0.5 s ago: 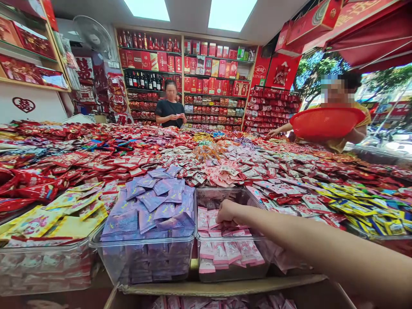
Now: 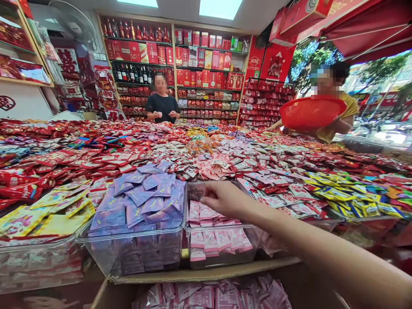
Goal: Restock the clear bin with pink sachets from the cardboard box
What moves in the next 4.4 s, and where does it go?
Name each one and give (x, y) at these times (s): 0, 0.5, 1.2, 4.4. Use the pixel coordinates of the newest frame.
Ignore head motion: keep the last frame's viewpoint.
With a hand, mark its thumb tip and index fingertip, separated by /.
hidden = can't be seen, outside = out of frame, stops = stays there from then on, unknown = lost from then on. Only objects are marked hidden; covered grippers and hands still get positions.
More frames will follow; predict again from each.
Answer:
right hand: (205, 204)/(207, 205) outside outside outside

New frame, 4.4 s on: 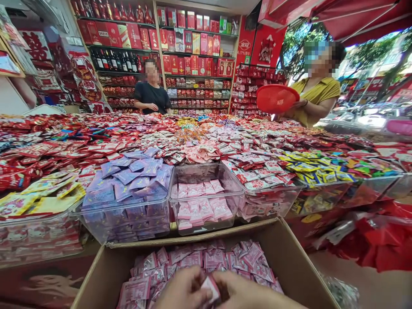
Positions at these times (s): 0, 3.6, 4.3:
right hand: outside/(211, 300) (202, 194)/(207, 192) unknown

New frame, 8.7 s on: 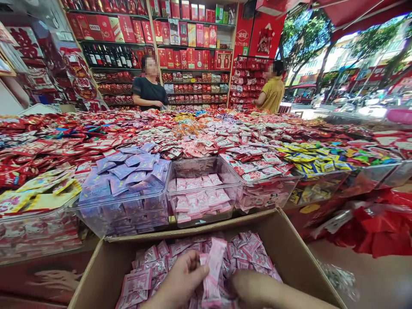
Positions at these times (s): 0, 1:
pink sachet: (214, 264) (212, 282)
left hand: (211, 266)/(209, 265) (212, 259)/(208, 250)

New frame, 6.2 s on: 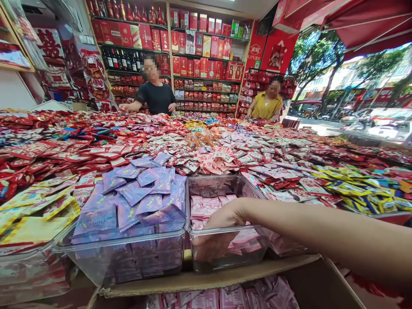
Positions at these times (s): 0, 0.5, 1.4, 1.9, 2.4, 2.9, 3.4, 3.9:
right hand: (196, 247)/(205, 274) (210, 218)/(207, 224) (277, 226)/(267, 222) (213, 260)/(213, 242) (210, 262)/(208, 257) (211, 254)/(217, 255) outside/(250, 284) outside

